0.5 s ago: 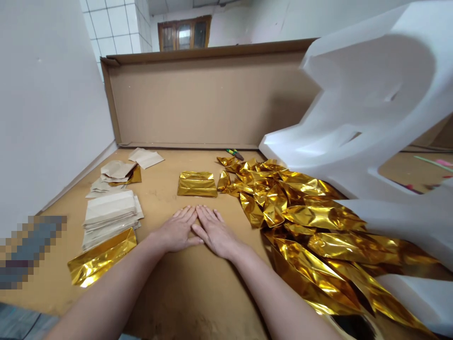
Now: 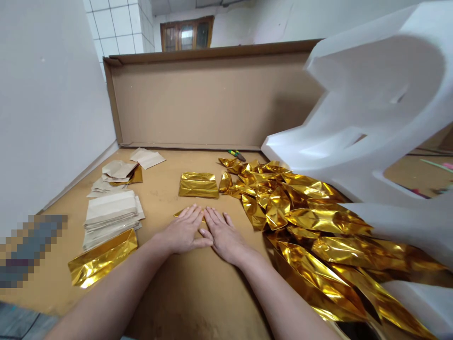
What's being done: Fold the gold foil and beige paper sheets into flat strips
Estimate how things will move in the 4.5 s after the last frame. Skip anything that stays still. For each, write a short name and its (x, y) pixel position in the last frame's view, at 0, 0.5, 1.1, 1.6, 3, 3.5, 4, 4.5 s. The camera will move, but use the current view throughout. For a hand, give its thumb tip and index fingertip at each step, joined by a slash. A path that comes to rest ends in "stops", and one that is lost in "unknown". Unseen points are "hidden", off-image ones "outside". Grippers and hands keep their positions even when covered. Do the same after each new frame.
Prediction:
small gold foil sheet with beige backing: (202, 220) (199, 214) (193, 215) (198, 215) (198, 212) (198, 214) (193, 215) (200, 217)
left hand: (212, 240)/(203, 212) (201, 238)/(192, 211) (202, 240)/(192, 211) (214, 241)/(204, 211) (206, 233)/(193, 209) (203, 236)/(193, 211) (204, 237)/(192, 211) (211, 234)/(201, 210)
right hand: (200, 227)/(202, 210) (199, 227)/(204, 210) (189, 224)/(192, 209) (198, 229)/(200, 210) (201, 228)/(201, 211) (200, 229)/(201, 211) (191, 225)/(191, 209) (199, 226)/(200, 211)

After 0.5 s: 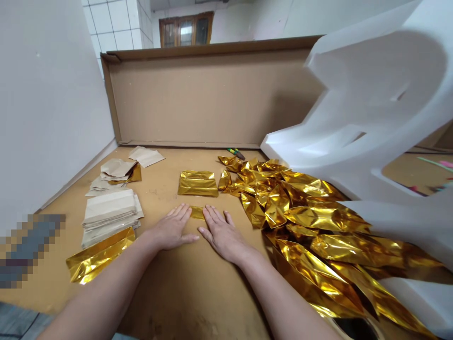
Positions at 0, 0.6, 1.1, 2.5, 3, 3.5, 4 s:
left hand: (199, 236)/(191, 209) (200, 239)/(191, 210) (213, 239)/(203, 210) (205, 231)/(192, 208) (202, 234)/(192, 210) (203, 235)/(191, 209) (210, 232)/(200, 208)
right hand: (198, 226)/(203, 208) (187, 223)/(191, 207) (197, 227)/(199, 209) (200, 227)/(200, 209) (199, 227)/(200, 210) (190, 223)/(190, 208) (198, 225)/(199, 209)

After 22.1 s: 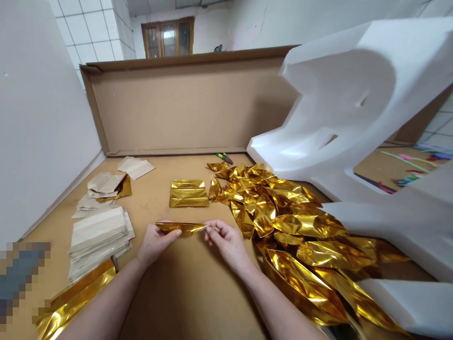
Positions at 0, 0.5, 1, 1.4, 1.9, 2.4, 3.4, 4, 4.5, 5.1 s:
small gold foil sheet with beige backing: (182, 229) (183, 231) (184, 231) (182, 233) (182, 234) (180, 242) (181, 247) (181, 248) (179, 247) (184, 232)
left hand: (183, 231)/(179, 230) (173, 228)/(170, 224) (172, 231)/(179, 230) (172, 226)/(178, 229) (173, 224)/(177, 228) (175, 227)/(178, 232) (175, 230)/(179, 235) (175, 232)/(180, 238) (174, 231)/(178, 235) (172, 222)/(177, 225)
right hand: (203, 224)/(203, 229) (205, 227)/(200, 225) (200, 225)/(192, 222) (197, 230)/(189, 228) (194, 236)/(191, 233) (193, 252)/(197, 250) (191, 242)/(198, 246) (187, 245)/(196, 247) (186, 249)/(193, 251) (202, 232)/(198, 226)

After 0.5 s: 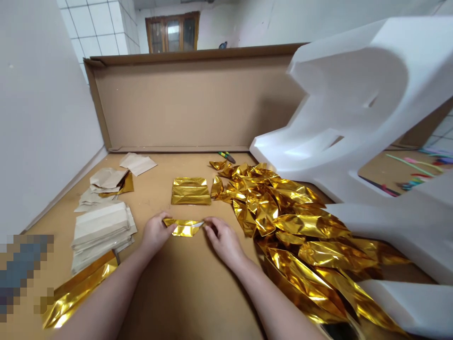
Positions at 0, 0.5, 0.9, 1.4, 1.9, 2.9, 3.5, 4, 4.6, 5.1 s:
small gold foil sheet with beige backing: (185, 228) (186, 228) (184, 230) (184, 231) (183, 238) (183, 243) (184, 245) (182, 244) (187, 229) (190, 236)
left hand: (175, 225)/(172, 221) (174, 227)/(181, 227) (174, 223)/(180, 226) (175, 221)/(180, 225) (177, 224)/(180, 228) (177, 226)/(181, 232) (178, 228)/(182, 234) (176, 227)/(181, 232) (175, 218)/(180, 222) (185, 228)/(187, 234)
right hand: (207, 225)/(202, 223) (202, 223)/(194, 220) (199, 227)/(191, 225) (197, 233)/(193, 230) (196, 249)/(200, 247) (194, 239)/(201, 243) (190, 242)/(198, 244) (189, 245)/(195, 248) (205, 229)/(201, 223) (201, 228)/(202, 230)

